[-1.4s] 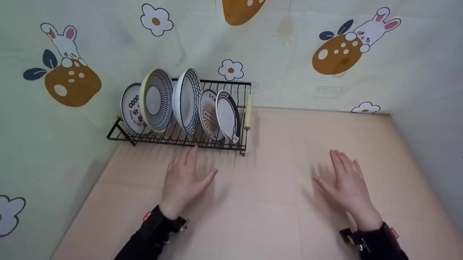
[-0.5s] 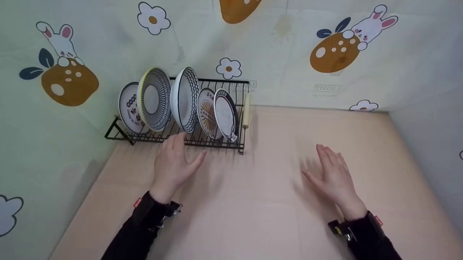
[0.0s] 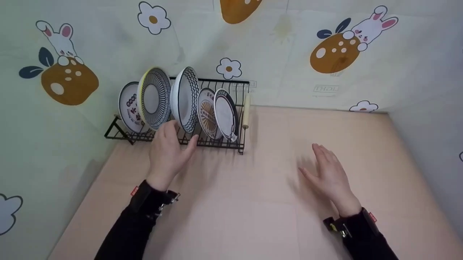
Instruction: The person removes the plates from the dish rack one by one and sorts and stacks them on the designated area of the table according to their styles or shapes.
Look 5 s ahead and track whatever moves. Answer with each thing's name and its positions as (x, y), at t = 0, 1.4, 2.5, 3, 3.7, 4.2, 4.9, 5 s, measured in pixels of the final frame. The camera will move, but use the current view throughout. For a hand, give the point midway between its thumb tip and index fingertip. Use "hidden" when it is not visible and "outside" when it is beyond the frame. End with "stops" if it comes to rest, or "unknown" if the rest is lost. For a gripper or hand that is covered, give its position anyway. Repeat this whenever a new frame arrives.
white plate with black wavy border: (185, 100) (185, 100) (186, 99) (186, 99) (183, 96) (176, 79) (182, 77) (188, 79)
left hand: (184, 132) (178, 110) (174, 110) (172, 111) (165, 109) (154, 98) (159, 98) (166, 101)
right hand: (305, 159) (294, 151) (285, 149) (282, 148) (276, 149) (279, 141) (282, 136) (284, 136)

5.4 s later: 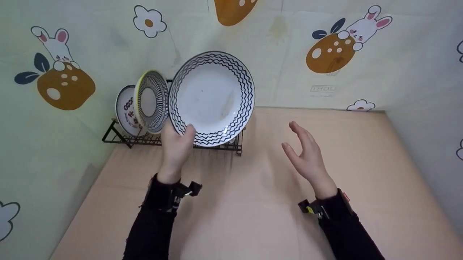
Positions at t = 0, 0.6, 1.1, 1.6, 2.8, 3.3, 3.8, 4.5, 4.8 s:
white plate with black wavy border: (211, 99) (236, 118) (251, 129) (258, 134) (273, 141) (287, 143) (303, 144) (329, 145) (336, 144)
left hand: (186, 116) (210, 132) (224, 141) (230, 143) (241, 147) (229, 153) (214, 153) (193, 149) (182, 145)
right hand: (285, 135) (280, 136) (281, 138) (285, 141) (301, 147) (314, 151) (329, 155) (353, 160) (360, 160)

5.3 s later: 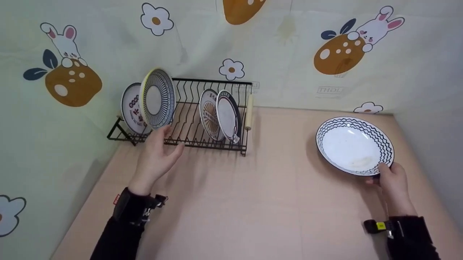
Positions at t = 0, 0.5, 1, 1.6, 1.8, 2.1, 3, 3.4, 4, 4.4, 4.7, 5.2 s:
white plate with black wavy border: (354, 146) (366, 145) (370, 146) stops
left hand: (174, 137) (157, 127) (141, 121) (141, 116) (142, 114) (139, 110) (140, 105) (140, 105) (142, 107) (144, 107) (143, 109) (142, 113)
right hand: (377, 165) (382, 166) (388, 167) (382, 166) (382, 166) unknown

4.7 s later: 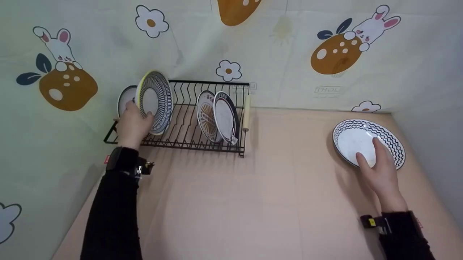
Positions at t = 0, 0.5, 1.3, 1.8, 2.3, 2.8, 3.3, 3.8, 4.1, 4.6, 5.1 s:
yellow-rimmed plate with blue stripes: (154, 103) (154, 102) (155, 103) (155, 103) (153, 105) (151, 102) (147, 96) (145, 89) (143, 85) (153, 84) (170, 91)
left hand: (139, 112) (138, 116) (139, 115) (138, 115) (136, 116) (134, 116) (128, 114) (126, 113) (127, 111) (138, 108) (151, 115)
right hand: (364, 148) (350, 149) (334, 149) (324, 147) (317, 147) unknown

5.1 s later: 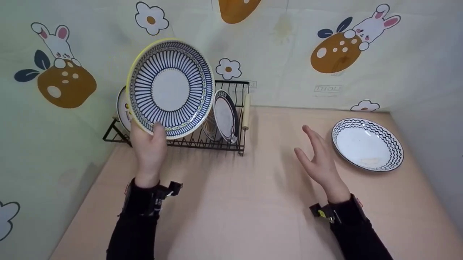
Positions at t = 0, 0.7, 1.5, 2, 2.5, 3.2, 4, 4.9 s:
yellow-rimmed plate with blue stripes: (171, 89) (208, 101) (241, 117) (255, 125) (265, 131) (273, 135) (288, 135) (311, 139)
left hand: (151, 113) (187, 122) (216, 134) (228, 138) (236, 141) (243, 144) (240, 145) (221, 139)
right hand: (298, 140) (298, 140) (298, 140) (297, 141) (296, 144) (302, 144) (320, 142) (341, 149)

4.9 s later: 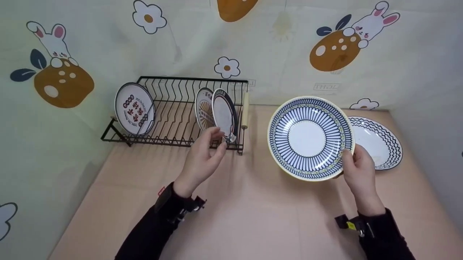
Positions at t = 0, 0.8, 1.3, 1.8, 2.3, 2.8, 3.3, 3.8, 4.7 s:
yellow-rimmed plate with blue stripes: (310, 138) (331, 141) (338, 142) (348, 141) (359, 140) (369, 139) (375, 140) (374, 142) (374, 146)
left hand: (220, 138) (205, 140) (194, 140) (180, 138) (163, 135) (146, 131) (135, 127) (125, 125) (117, 123)
right hand: (340, 147) (359, 153) (367, 155) (377, 157) (390, 157) (397, 159) (402, 162) stops

